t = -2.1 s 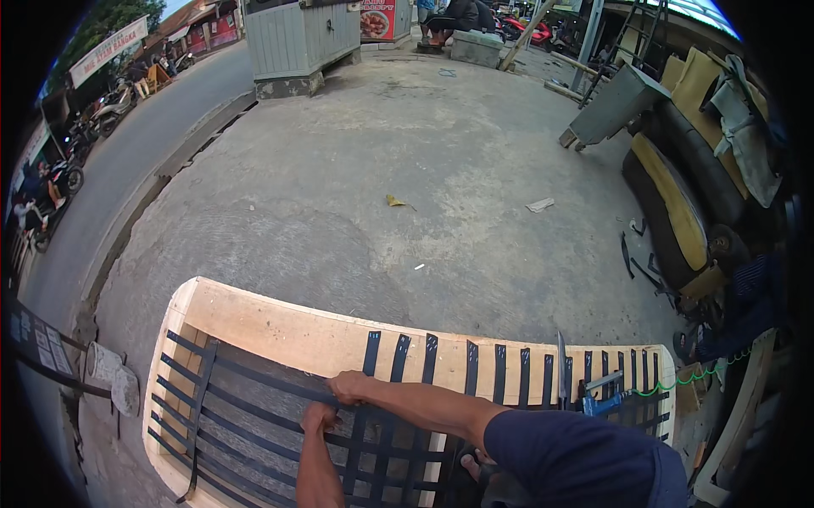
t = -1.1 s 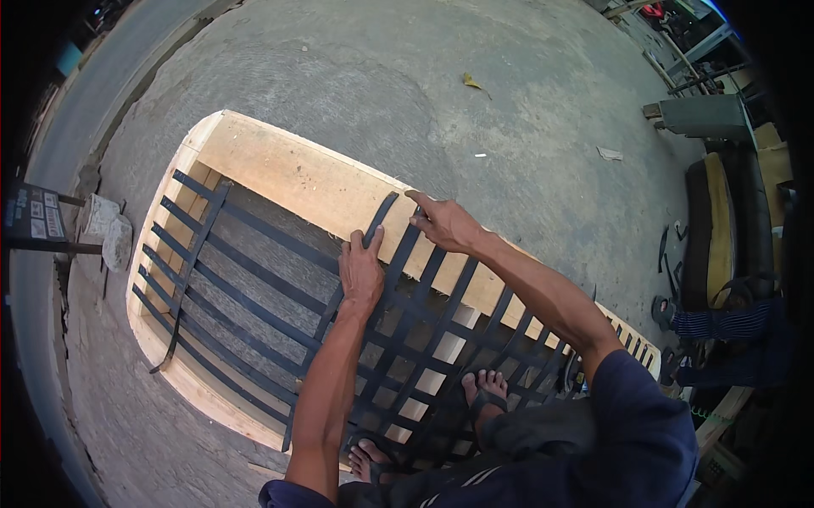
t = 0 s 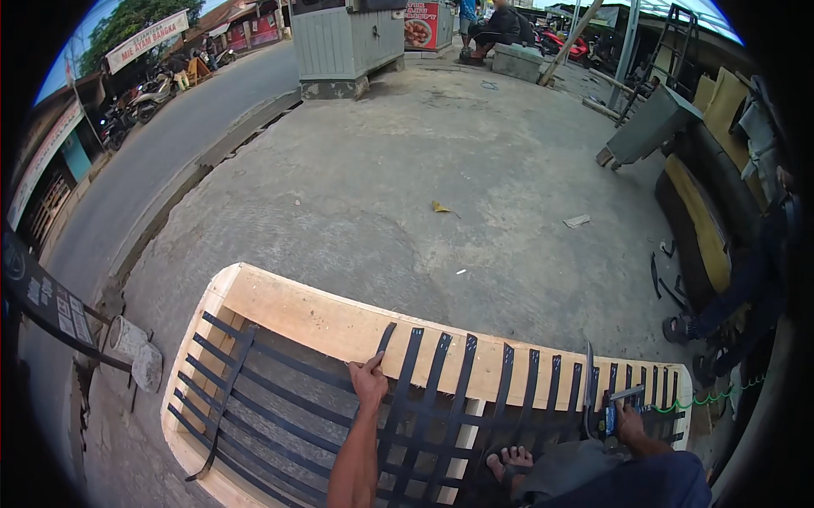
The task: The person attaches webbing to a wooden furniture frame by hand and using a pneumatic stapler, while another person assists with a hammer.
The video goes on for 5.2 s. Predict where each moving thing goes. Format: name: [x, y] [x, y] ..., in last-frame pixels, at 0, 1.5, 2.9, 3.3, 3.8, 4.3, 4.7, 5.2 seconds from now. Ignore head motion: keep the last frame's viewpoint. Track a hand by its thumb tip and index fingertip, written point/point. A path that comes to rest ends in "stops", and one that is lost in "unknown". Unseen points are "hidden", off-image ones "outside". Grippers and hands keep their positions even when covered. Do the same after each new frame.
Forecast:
blue pneumatic stapler: [618, 409] [467, 327] [393, 312] [425, 336] [426, 338] [428, 336] [435, 330] [307, 507]
narrow black webbing strap: [380, 349] [356, 421] [358, 428] [348, 438] [347, 457] [352, 445] [346, 460] [338, 494]
left hand: [377, 366]/[379, 350] [375, 365]/[378, 351] [379, 374]/[378, 355] outside outside outside outside outside
right hand: [619, 424]/[620, 400] [474, 339]/[484, 334] [402, 320]/[415, 312] [423, 340]/[438, 332] [429, 339]/[433, 327] [435, 337]/[440, 328] [437, 335]/[442, 323] [335, 491]/[341, 477]

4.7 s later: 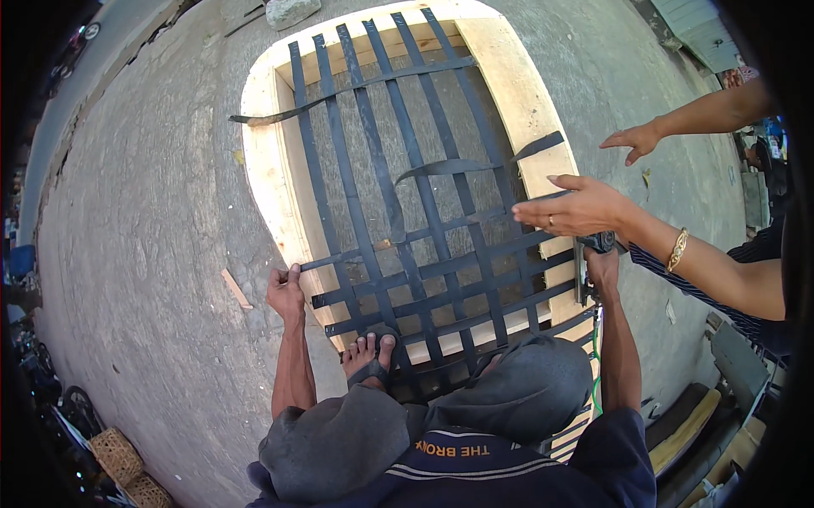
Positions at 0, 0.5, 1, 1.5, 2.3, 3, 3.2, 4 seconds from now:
blue pneumatic stapler: [596, 243] [405, 243] [331, 268] [330, 263] [322, 263] [421, 280] [538, 315] [572, 379]
narrow black webbing strap: [424, 234] [372, 249] [436, 235] [432, 232] [449, 219] stops
black webbing strap with tan ends: [468, 165] [468, 165] [468, 165] [468, 165] [468, 165] [468, 165] [454, 169] [404, 159]
left hand: [294, 263]/[293, 277] [303, 265]/[301, 276] [312, 263]/[308, 273] [305, 254]/[302, 263] [287, 273]/[297, 274] [313, 219]/[311, 214] [376, 195]/[372, 182] [349, 199]/[344, 179]
right hand: [585, 244]/[590, 240] [407, 256]/[419, 247] [335, 276]/[350, 270] [328, 275]/[348, 269] [323, 275]/[340, 270] [415, 289]/[438, 287] [532, 325]/[542, 321] [559, 388]/[566, 381]

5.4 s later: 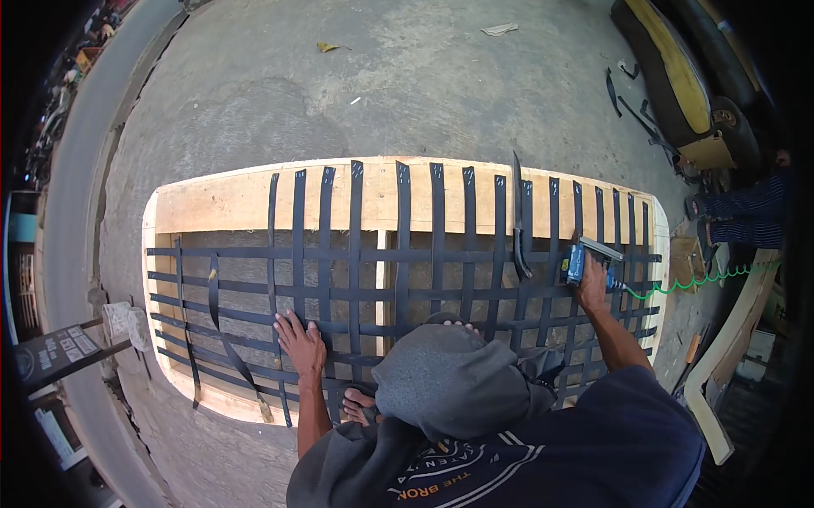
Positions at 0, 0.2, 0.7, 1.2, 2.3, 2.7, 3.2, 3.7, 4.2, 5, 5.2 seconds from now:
blue pneumatic stapler: [584, 263] [586, 260] [588, 252] [538, 263] [506, 323] [486, 343] [504, 328] [557, 310] hidden hidden hidden
black webbing strap with tan patches: [183, 317] [183, 317] [183, 317] [195, 284] [223, 270] [251, 265] [258, 277] [217, 325] [213, 405] [253, 441] [255, 440]
left hand: [310, 320]/[288, 306] [296, 335]/[277, 322] [234, 370]/[230, 366] [194, 296]/[186, 293] [217, 258]/[224, 253] [246, 251]/[255, 256] [252, 258]/[262, 261] [206, 317]/[218, 318] [202, 402]/[210, 401] [247, 450]/[249, 449] [249, 451]/[252, 451]
right hand: [578, 276]/[587, 249] [584, 276]/[586, 248] [592, 260]/[593, 235] [544, 275]/[546, 246] [457, 318]/[460, 293] [351, 316]/[372, 300] [390, 335]/[391, 313] [514, 303]/[519, 296] [410, 254]/[408, 243] [273, 371]/[274, 372] [272, 378]/[260, 366]

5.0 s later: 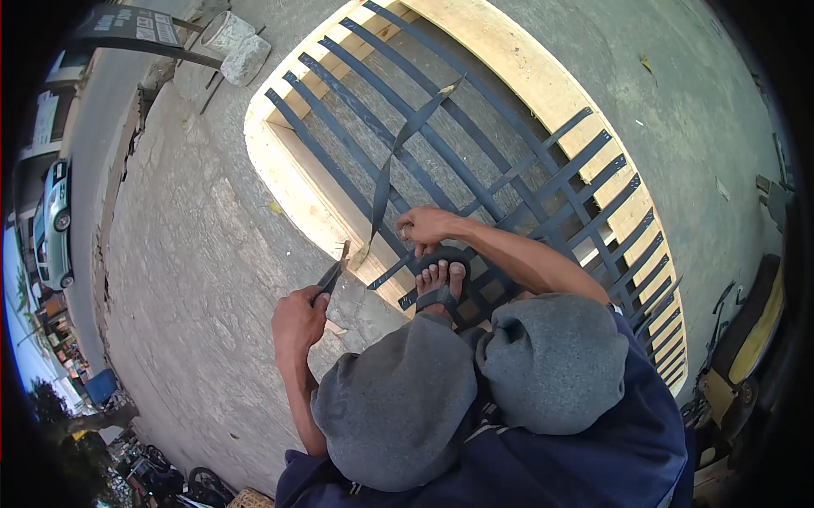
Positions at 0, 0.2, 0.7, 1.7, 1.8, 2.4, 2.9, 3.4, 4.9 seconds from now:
black webbing strap with tan patches: [327, 282] [328, 282] [347, 274] [308, 308] [331, 305] [363, 234] [372, 246] [384, 243] [432, 213]
left hand: [322, 293]/[318, 289] [320, 294]/[315, 292] [337, 284]/[334, 280] [239, 316]/[241, 314] [266, 322]/[261, 327] [358, 240]/[358, 229] [366, 249]/[364, 249] [379, 239]/[370, 231] [418, 198]/[415, 192]
right hand: [414, 231]/[403, 228] [397, 233]/[383, 208] [390, 213]/[380, 202] [366, 305]/[371, 296] [374, 302]/[375, 291] [386, 247]/[374, 242] [411, 232]/[403, 227] [417, 238]/[415, 239] [479, 185]/[479, 178]

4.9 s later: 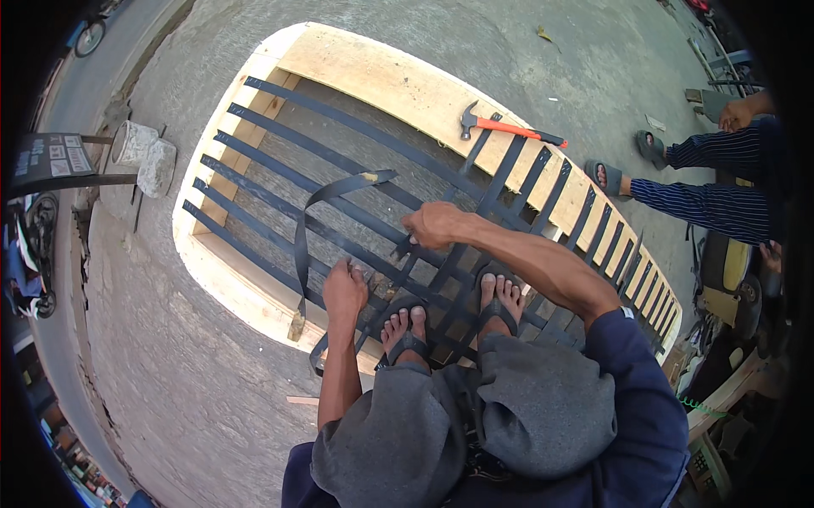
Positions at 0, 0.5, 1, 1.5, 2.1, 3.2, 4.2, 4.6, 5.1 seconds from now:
orange-handled claw hammer: [506, 128] [506, 128] [506, 128] [506, 128] [506, 128] [506, 128] [343, 323] stops
black webbing strap with tan patches: [376, 277] [422, 193] [418, 198] [422, 214] [463, 137] [370, 268] [335, 329] stops
left hand: [358, 266]/[354, 260] [409, 200]/[401, 197] [393, 212]/[384, 210] [399, 195]/[386, 201] [444, 158]/[440, 140] [319, 350]/[322, 349] [322, 346]/[326, 342] [321, 346]/[327, 343] [326, 363]/[332, 354]
right hand: [412, 235]/[411, 226] [434, 171]/[433, 162] [424, 193]/[412, 179] [419, 192]/[411, 185] [457, 119]/[457, 125] [584, 247]/[592, 228] [362, 325]/[347, 312] [357, 329]/[342, 320] [359, 324]/[342, 317]

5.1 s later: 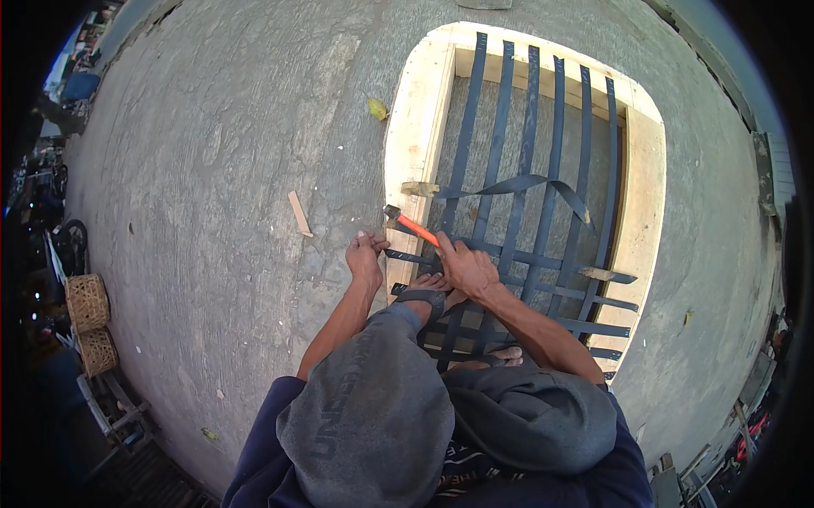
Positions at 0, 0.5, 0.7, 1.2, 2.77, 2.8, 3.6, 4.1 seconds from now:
orange-handled claw hammer: [422, 232] [419, 239] [402, 252] [416, 226] [423, 235] [426, 228] [428, 228] [431, 234]
left hand: [364, 224]/[374, 228] [356, 234]/[369, 237] [354, 241]/[366, 242] [402, 229]/[411, 235] [407, 230]/[414, 231] [408, 230]/[415, 232] [408, 229]/[415, 233] [409, 237]/[414, 241]
right hand: [441, 253]/[440, 232] [441, 258]/[436, 238] [433, 265]/[427, 238] [443, 241]/[433, 211] [448, 251]/[437, 225] [448, 248]/[438, 222] [445, 247]/[444, 227] [450, 245]/[446, 224]

